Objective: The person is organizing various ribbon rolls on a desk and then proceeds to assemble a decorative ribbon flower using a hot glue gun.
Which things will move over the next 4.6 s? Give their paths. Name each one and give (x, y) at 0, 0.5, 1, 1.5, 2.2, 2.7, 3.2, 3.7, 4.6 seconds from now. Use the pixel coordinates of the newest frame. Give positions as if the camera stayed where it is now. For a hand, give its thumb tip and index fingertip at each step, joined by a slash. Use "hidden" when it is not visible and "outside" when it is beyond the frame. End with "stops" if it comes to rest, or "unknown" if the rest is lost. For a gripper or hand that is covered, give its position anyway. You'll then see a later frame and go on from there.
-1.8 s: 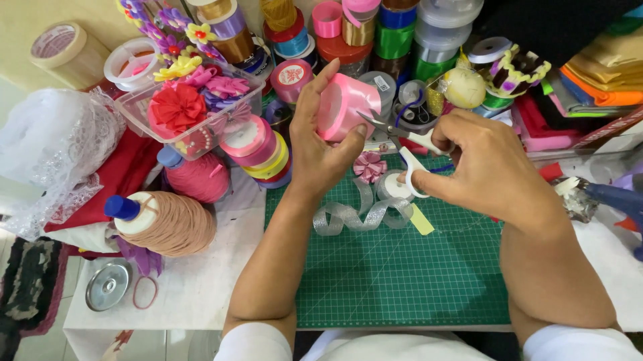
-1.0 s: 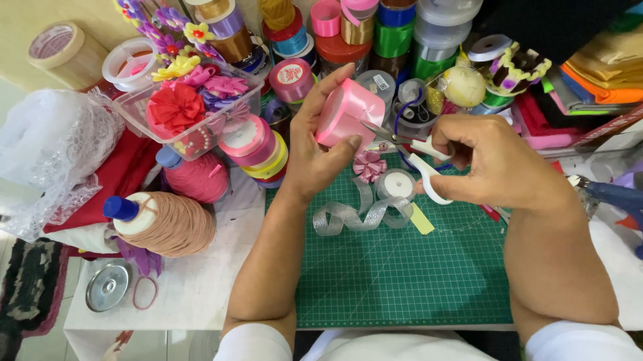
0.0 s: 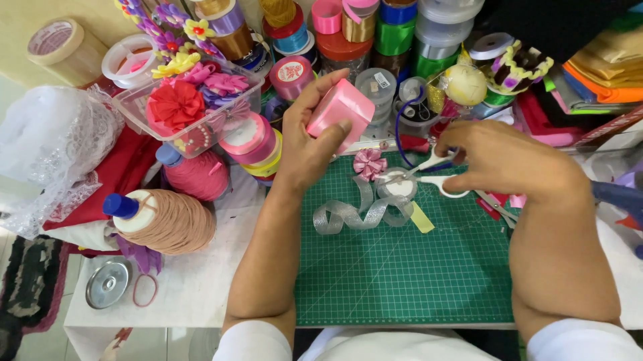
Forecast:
pink satin ribbon roll: (342, 113) (344, 113) (361, 121) (368, 126) (367, 133) (367, 132) (355, 140) (330, 179) hidden
white-handled scissors: (420, 174) (399, 205) (404, 239) stops
silver ribbon roll: (397, 188) (397, 188) (397, 188) (397, 188) (397, 188) (397, 188) (397, 188) (388, 201) (390, 212)
left hand: (346, 125)/(346, 75) (350, 125)/(349, 73) (378, 136)/(366, 84) (385, 144)/(373, 93) (388, 148)/(378, 110) (388, 147)/(377, 107) (366, 160)/(367, 115) (329, 191)/(328, 162) (367, 224)/(362, 177)
right hand: (447, 189)/(439, 158) (413, 212)/(403, 194) (389, 130)/(391, 115) (396, 126)/(392, 119) (393, 126)/(387, 132) (390, 126)/(392, 123) (403, 137)/(399, 122) (399, 212)/(389, 186) outside

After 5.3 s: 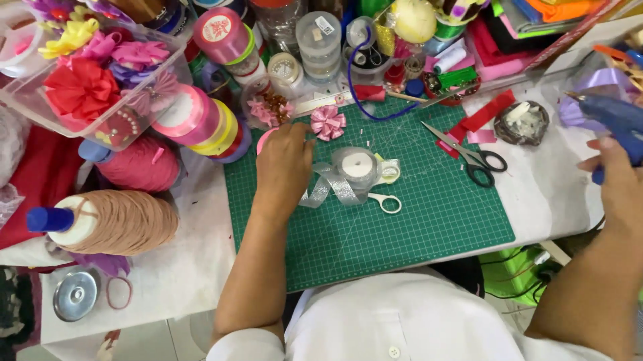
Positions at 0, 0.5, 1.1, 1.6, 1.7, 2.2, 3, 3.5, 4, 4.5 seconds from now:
silver ribbon roll: (355, 167) (345, 173) (314, 192) stops
blue hot glue gun: (618, 122) (459, 61) (395, 70) (412, 53) (414, 47) (415, 53) (424, 43) (411, 75) (411, 89) (407, 87)
large pink ribbon flower: (328, 124) (328, 124) (336, 123) (343, 121) (339, 120) (341, 127) (374, 102) (364, 111) (360, 119) (359, 126)
small pink ribbon flower: (328, 121) (328, 121) (335, 119) (355, 124) (378, 135) (378, 135) (378, 135) (378, 135) (378, 135) hidden
left hand: (313, 142)/(310, 133) (343, 193)/(342, 155) (316, 116)/(312, 115) (340, 110)/(336, 119) (336, 110)/(326, 124) (316, 125)/(327, 115) (369, 112)/(354, 103) (367, 120)/(348, 105) (365, 126)/(345, 116) (365, 127)/(350, 107)
right hand: (603, 141)/(599, 141) (472, 105)/(459, 106) (405, 110)/(397, 115) (424, 98)/(414, 101) (428, 94)/(417, 99) (424, 99)/(415, 102) (390, 98)/(406, 92) (368, 115)/(383, 114) (369, 127)/(382, 122) (373, 127)/(382, 125)

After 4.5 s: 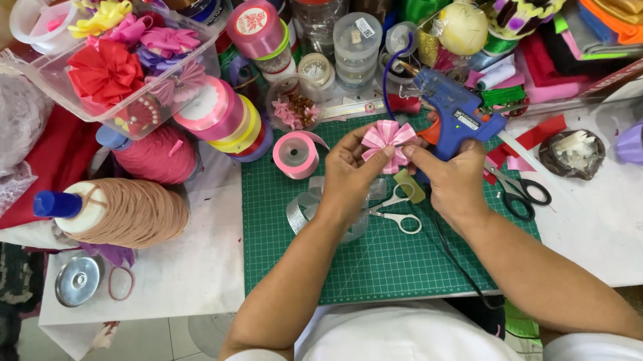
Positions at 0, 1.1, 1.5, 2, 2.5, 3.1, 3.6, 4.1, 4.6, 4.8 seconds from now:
blue hot glue gun: (456, 111) (453, 113) (453, 119) (449, 120) (459, 119) (448, 128) (468, 110) (495, 106) (435, 141) (425, 149)
large pink ribbon flower: (389, 144) (389, 152) (383, 148) (380, 147) (385, 142) (374, 142) (394, 152) (366, 135) (344, 126) (345, 126)
left hand: (396, 147)/(381, 123) (392, 156)/(366, 129) (385, 154)/(358, 128) (384, 152)/(353, 120) (396, 154)/(355, 132) (390, 152)/(341, 123) (396, 166)/(355, 118) (367, 145)/(322, 107) (348, 136)/(296, 102) (348, 136)/(296, 101)
right hand: (404, 147)/(414, 146) (406, 145)/(415, 145) (402, 149)/(412, 150) (398, 152)/(410, 151) (400, 143)/(415, 141) (396, 151)/(407, 152) (411, 138)/(419, 138) (472, 126)/(454, 120) (428, 157)/(420, 153) (417, 165)/(421, 157)

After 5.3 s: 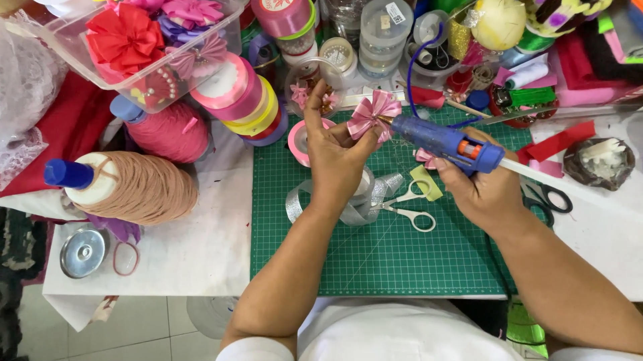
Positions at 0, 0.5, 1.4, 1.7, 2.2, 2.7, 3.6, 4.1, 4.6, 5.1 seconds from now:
right hand: (440, 151)/(450, 163) (437, 150)/(450, 166) (432, 160)/(451, 170) (439, 160)/(441, 153) (440, 161)/(451, 158) (443, 158)/(449, 155) (440, 155)/(450, 152) (433, 164)/(451, 167) (435, 164)/(453, 169) (435, 164)/(446, 166)

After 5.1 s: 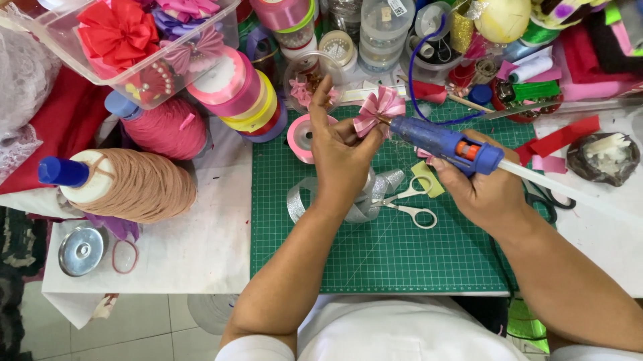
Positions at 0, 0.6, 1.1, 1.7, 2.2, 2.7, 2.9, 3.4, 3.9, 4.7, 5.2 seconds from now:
blue hot glue gun: (448, 144) (457, 137) (468, 135) outside outside outside stops
large pink ribbon flower: (379, 112) (376, 111) (370, 106) (373, 110) (350, 102) (373, 114) (384, 113) (382, 120) (411, 156) (415, 167) (415, 170)
left hand: (382, 126)/(329, 78) (379, 125)/(328, 77) (374, 120)/(320, 75) (377, 124)/(323, 76) (357, 117)/(301, 67) (376, 127)/(329, 73) (386, 127)/(339, 72) (380, 138)/(333, 90) (409, 171)/(370, 112) (419, 184)/(415, 161) (421, 187)/(418, 169)
right hand: (437, 160)/(449, 162) (444, 153)/(447, 148) (452, 153)/(464, 154) outside outside/(627, 194) (607, 164)/(617, 146) (570, 83)/(599, 59) (429, 176)/(427, 174) (436, 145)/(429, 143) (432, 155)/(433, 155) (428, 155)/(435, 156)

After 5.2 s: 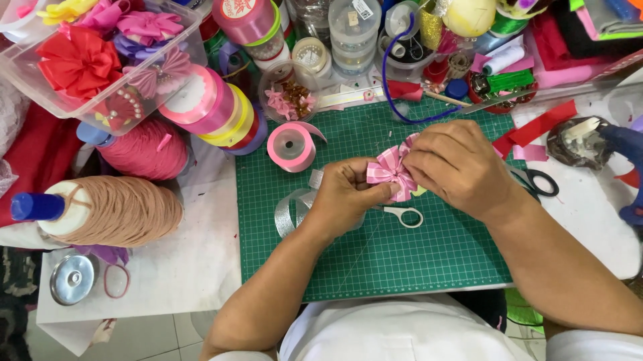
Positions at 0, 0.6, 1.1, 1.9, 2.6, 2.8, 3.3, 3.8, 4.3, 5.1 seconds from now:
large pink ribbon flower: (392, 172) (389, 169) (274, 117) (47, 158) (331, 101) (337, 109) (361, 133) (373, 153) stops
small pink ribbon flower: (412, 144) (412, 144) (412, 144) (412, 144) (412, 144) (414, 150) (404, 158) (384, 157) stops
left hand: (401, 188)/(396, 171) (396, 184)/(392, 172) (291, 127)/(282, 116) (82, 160)/(54, 164) (345, 114)/(336, 104) (352, 119)/(340, 108) (371, 147)/(367, 138) (387, 166)/(384, 151) (394, 170)/(387, 146) (394, 167)/(384, 145)
right hand: (401, 158)/(409, 158) (430, 133)/(435, 136) (490, 107)/(489, 110) (525, 334)/(523, 335) (448, 160)/(446, 143) (427, 149)/(432, 140) (416, 145)/(417, 136) (403, 156)/(407, 146) (404, 156)/(407, 148) (390, 156)/(406, 148)

